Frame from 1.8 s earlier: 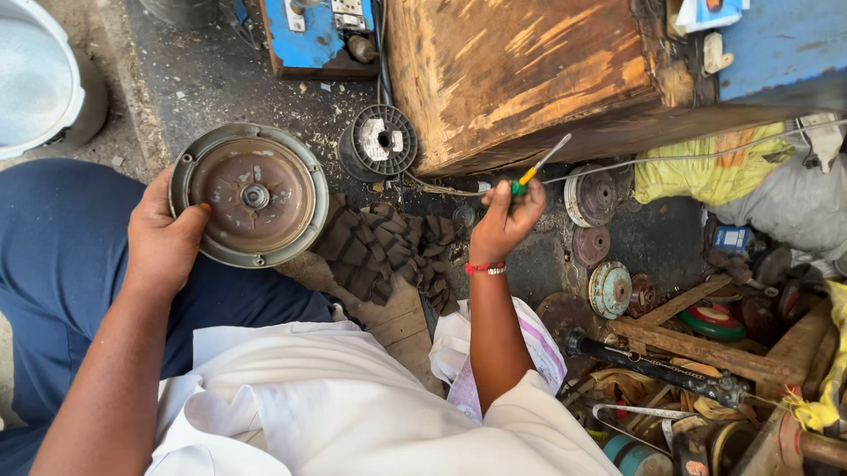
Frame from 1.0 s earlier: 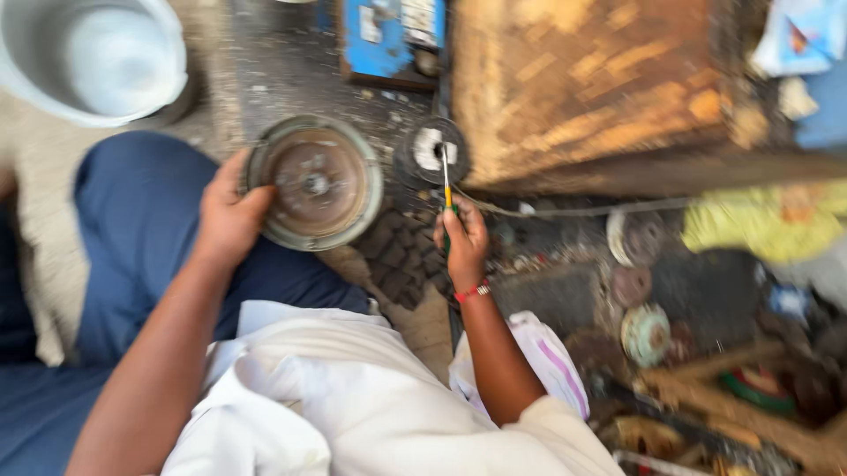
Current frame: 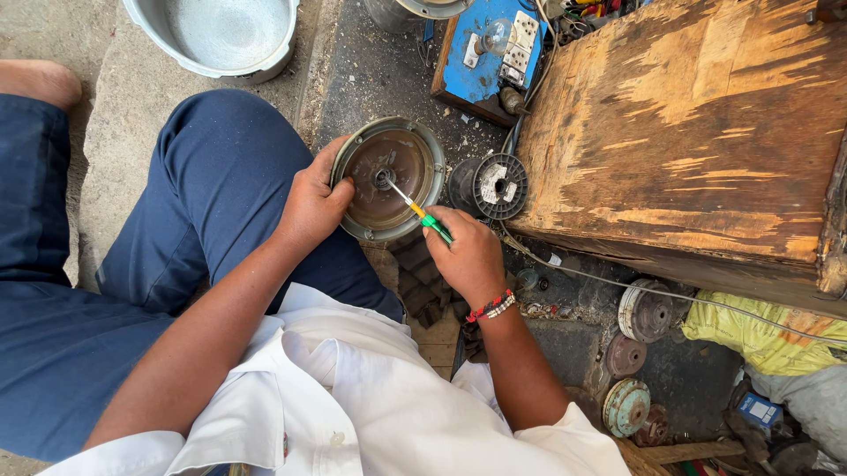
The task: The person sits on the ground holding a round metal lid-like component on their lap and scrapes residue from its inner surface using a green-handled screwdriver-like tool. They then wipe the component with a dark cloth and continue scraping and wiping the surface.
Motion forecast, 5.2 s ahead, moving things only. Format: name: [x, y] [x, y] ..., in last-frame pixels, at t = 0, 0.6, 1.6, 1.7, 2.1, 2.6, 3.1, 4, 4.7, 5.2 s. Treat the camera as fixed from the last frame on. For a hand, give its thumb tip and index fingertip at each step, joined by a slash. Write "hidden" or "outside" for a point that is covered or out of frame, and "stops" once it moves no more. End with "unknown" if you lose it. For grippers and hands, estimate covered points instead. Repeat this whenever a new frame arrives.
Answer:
green-handled screwdriver: [418, 210] [413, 213] [403, 219] [401, 218] [397, 220] [387, 215] [413, 213] [407, 211] [398, 214] [395, 215]
right hand: [427, 229]/[429, 211] [422, 230]/[422, 213] [415, 235]/[411, 225] [414, 234]/[410, 225] [412, 235]/[406, 229] [399, 232]/[393, 226] [424, 233]/[425, 219] [412, 234]/[415, 219] [400, 234]/[405, 220] [397, 232]/[401, 220]

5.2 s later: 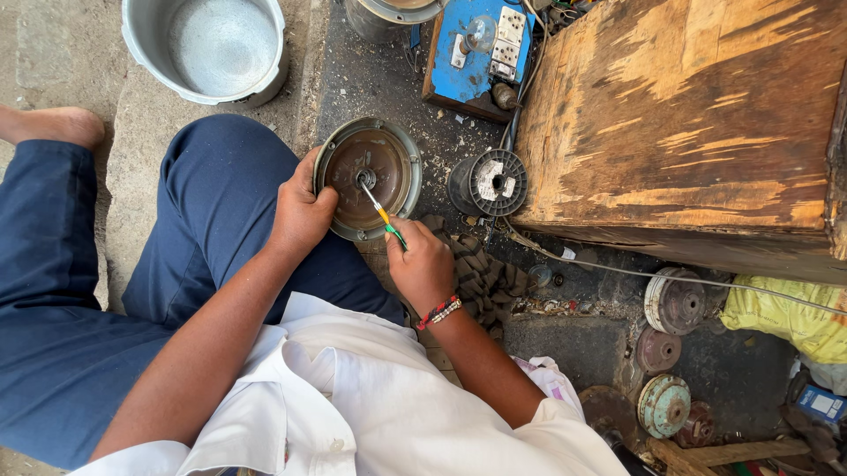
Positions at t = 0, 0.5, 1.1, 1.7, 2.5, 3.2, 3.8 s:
green-handled screwdriver: [384, 216] [383, 208] [389, 201] [392, 205] [412, 201] [411, 207] [406, 212]
right hand: [388, 233]/[391, 220] [386, 223]/[390, 210] [394, 214]/[396, 201] [401, 217]/[399, 207] [428, 215]/[422, 202] [426, 223]/[420, 209] [417, 226]/[413, 210]

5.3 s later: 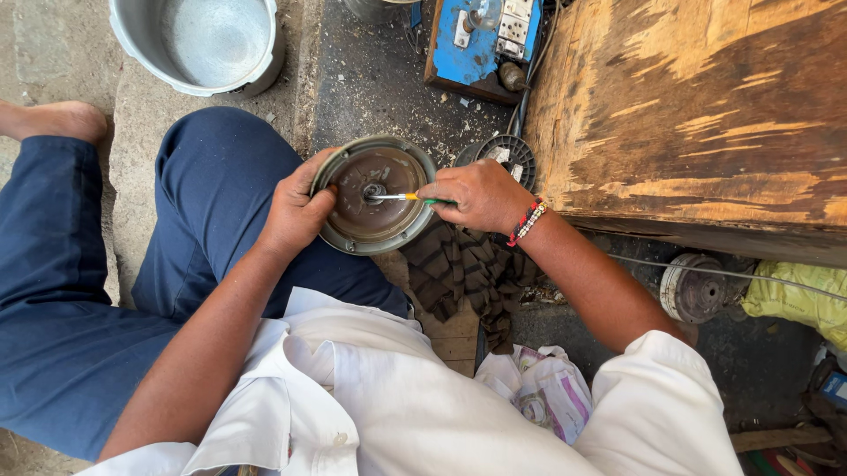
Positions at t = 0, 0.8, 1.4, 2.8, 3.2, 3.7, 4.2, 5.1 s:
round metal lid-like component: [373, 194] [370, 177] [365, 166] [361, 169] [363, 169] [364, 169] [365, 174] [378, 204]
green-handled screwdriver: [412, 197] [400, 207] [397, 207] [402, 201] [399, 198] [401, 195] [398, 197] [405, 210]
left hand: [328, 191]/[342, 152] [325, 180]/[327, 135] [324, 170]/[316, 121] [317, 175]/[317, 137] [318, 176]/[318, 139] [320, 178]/[318, 136] [321, 181]/[318, 135] [333, 201]/[345, 161]
right hand: [437, 209]/[422, 196] [410, 220]/[404, 205] [411, 223]/[406, 212] [419, 217]/[418, 200] [414, 211]/[417, 195] [415, 206]/[417, 191] [413, 209]/[413, 195] [421, 215]/[414, 210]

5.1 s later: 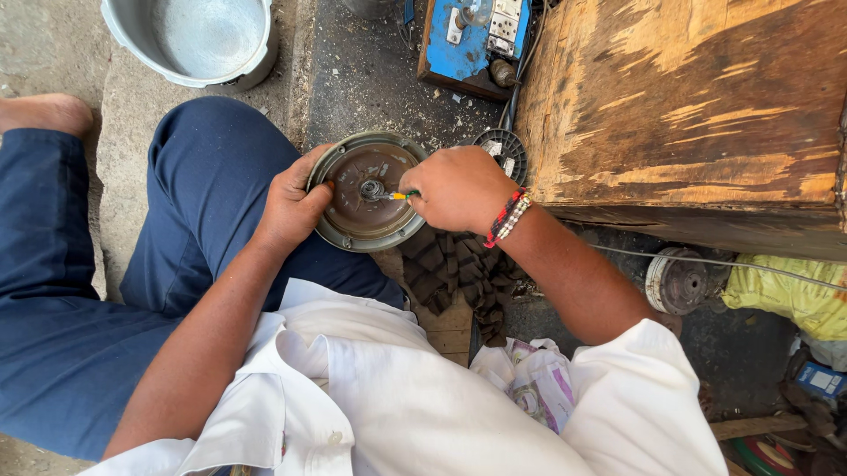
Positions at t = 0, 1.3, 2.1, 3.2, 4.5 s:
round metal lid-like component: [371, 192] [370, 195] [371, 198] [368, 197] [361, 164]
green-handled screwdriver: [398, 196] [395, 191] [407, 197] [407, 211] [394, 201]
left hand: [326, 189]/[338, 149] [336, 191]/[351, 148] [334, 196]/[350, 153] [325, 192]/[341, 154] [320, 162]/[323, 116]
right hand: [415, 200]/[407, 196] [417, 193]/[419, 194] [433, 207]/[418, 196] [421, 225]/[417, 210] [406, 218]/[402, 207]

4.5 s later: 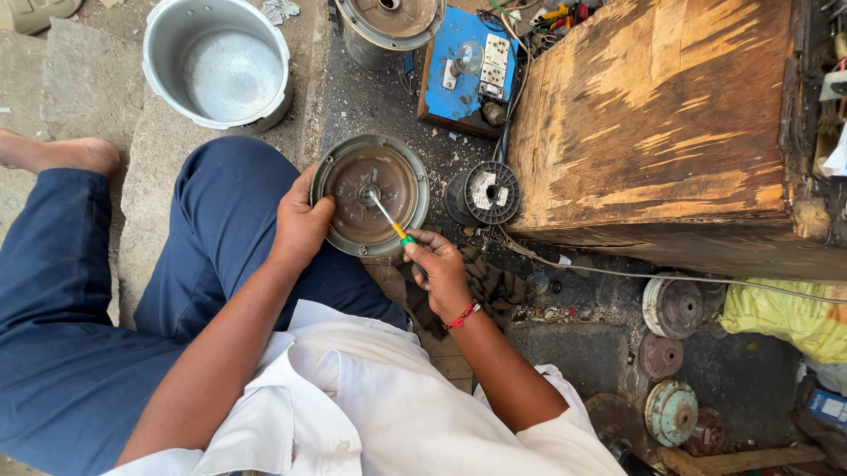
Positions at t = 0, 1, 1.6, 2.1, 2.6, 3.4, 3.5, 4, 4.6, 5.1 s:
green-handled screwdriver: [398, 230] [469, 239] [422, 255] [422, 279] [433, 218] stops
dark checked cloth: [463, 284] [463, 284] [463, 284] [463, 284] [463, 284] [463, 284] [422, 279] [395, 275] [405, 273] [387, 250]
left hand: [332, 194]/[335, 153] [323, 191]/[320, 152] [321, 196]/[318, 155] [324, 195]/[316, 151] [326, 188]/[318, 146] [331, 189]/[327, 147] [333, 189]/[333, 148] [341, 195]/[343, 158] [342, 197]/[340, 158] [343, 204]/[343, 168]
right hand: [410, 245]/[406, 235] [487, 249]/[479, 240] [430, 265]/[430, 247] [433, 291]/[433, 274] [426, 234]/[428, 213] [415, 261]/[415, 252] [444, 248]/[444, 238] [385, 190]/[387, 184] [381, 205]/[370, 191] [359, 192]/[349, 185]

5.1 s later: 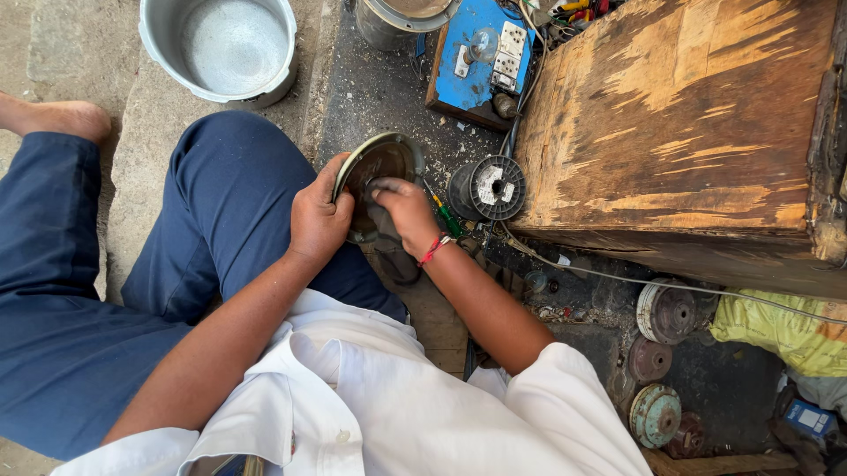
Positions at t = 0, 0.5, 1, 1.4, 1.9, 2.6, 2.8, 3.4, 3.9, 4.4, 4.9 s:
round metal lid-like component: [377, 185] [380, 174] [378, 179] [376, 179] [374, 152] [382, 136] [381, 136] [352, 141] [354, 148] [361, 158] [360, 169]
dark checked cloth: [394, 247] [379, 231] [412, 260] [417, 269] [376, 223] [379, 242] [377, 234] [414, 226] [463, 277] [449, 277] [457, 277]
left hand: [345, 190]/[347, 152] [346, 189]/[349, 149] [346, 184]/[345, 139] [343, 183]/[339, 139] [348, 185]/[339, 139] [359, 178]/[357, 119] [357, 186]/[357, 116] [329, 171]/[322, 129] [322, 177]/[319, 140] [326, 186]/[327, 149] [324, 192]/[329, 156]
right hand: [362, 178]/[353, 170] [369, 191]/[358, 163] [393, 191]/[371, 179] [380, 197]/[368, 176] [351, 146]/[351, 141] [372, 164]/[366, 153] [381, 151]/[372, 139] [451, 194]/[437, 179] [534, 269]/[522, 258] [490, 262]/[480, 252] [485, 266]/[473, 260]

